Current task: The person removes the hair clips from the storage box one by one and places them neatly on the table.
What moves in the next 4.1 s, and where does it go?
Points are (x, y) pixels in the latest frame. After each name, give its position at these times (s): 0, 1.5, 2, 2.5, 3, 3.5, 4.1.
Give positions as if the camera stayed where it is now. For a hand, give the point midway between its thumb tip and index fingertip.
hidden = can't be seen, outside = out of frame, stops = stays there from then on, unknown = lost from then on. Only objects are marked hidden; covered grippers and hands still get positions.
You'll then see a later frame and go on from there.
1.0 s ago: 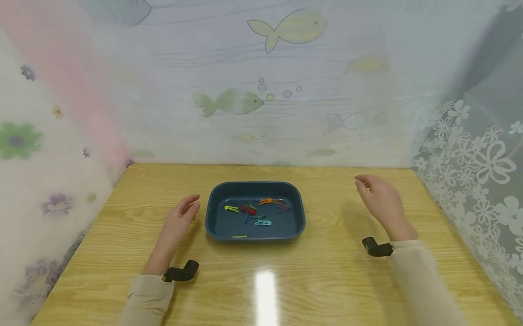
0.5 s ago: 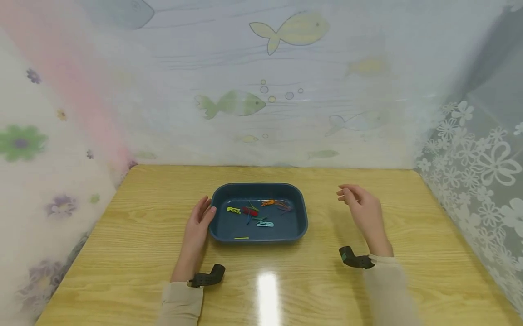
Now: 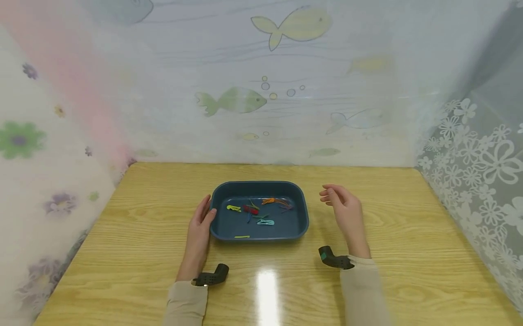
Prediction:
right hand: (322, 188) (267, 206) (264, 214) (263, 221) (265, 226) (267, 228) (264, 222)

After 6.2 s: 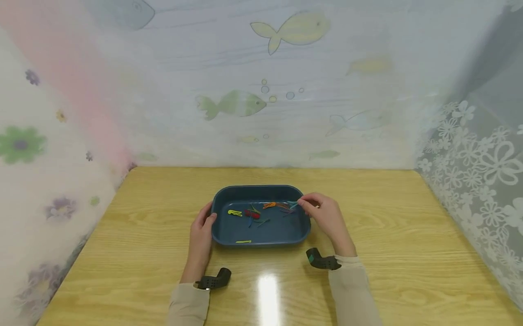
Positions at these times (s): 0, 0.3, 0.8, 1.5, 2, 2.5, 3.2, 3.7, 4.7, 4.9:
light blue hair clip: (293, 204) (297, 203) (302, 201) (312, 199) (317, 200) (319, 201) (320, 206) (322, 209) stops
right hand: (296, 200) (300, 199) (303, 197) (314, 196) (319, 198) (322, 201) (321, 205) (322, 208) stops

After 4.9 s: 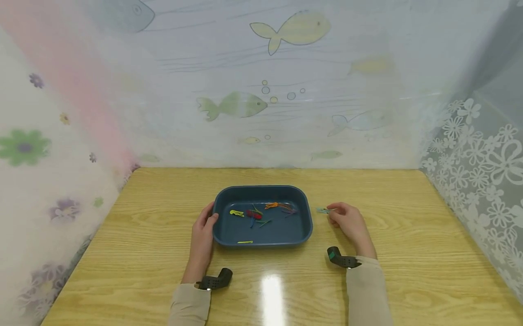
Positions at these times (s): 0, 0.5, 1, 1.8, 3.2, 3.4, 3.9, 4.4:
right hand: (327, 210) (327, 209) (327, 202) (314, 197) (273, 200) (272, 200) (264, 213) (263, 222)

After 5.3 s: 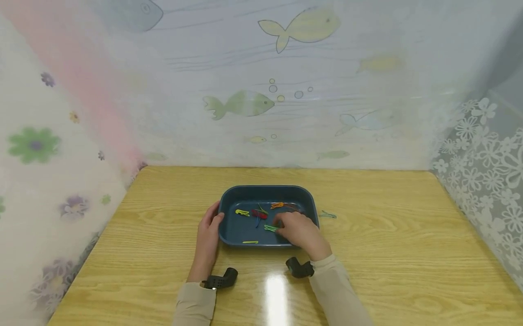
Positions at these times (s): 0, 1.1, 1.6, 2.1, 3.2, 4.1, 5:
light green hair clip: (271, 228) (271, 229) (275, 211) (287, 204) (298, 201) (315, 196) (326, 202)
right hand: (272, 229) (276, 229) (279, 217) (290, 209) (301, 199) (318, 196) (328, 201)

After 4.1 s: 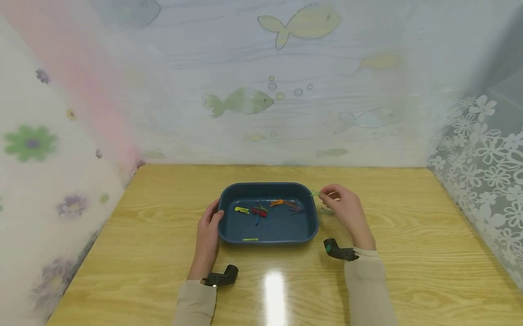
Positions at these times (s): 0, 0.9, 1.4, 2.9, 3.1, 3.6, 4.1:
light green hair clip: (315, 194) (327, 201) (331, 204) (331, 210) stops
right hand: (318, 194) (328, 199) (331, 201) (333, 207) (334, 206) (334, 206) (336, 200)

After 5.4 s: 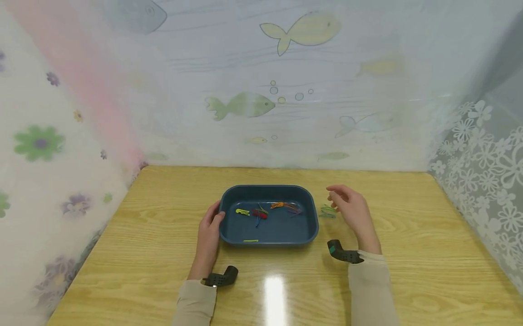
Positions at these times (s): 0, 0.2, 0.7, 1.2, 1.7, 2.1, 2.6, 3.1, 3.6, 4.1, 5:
right hand: (326, 190) (322, 190) (310, 192) (295, 195) (279, 204) (268, 211) (267, 211) (262, 204) (254, 214) (257, 215) (265, 218)

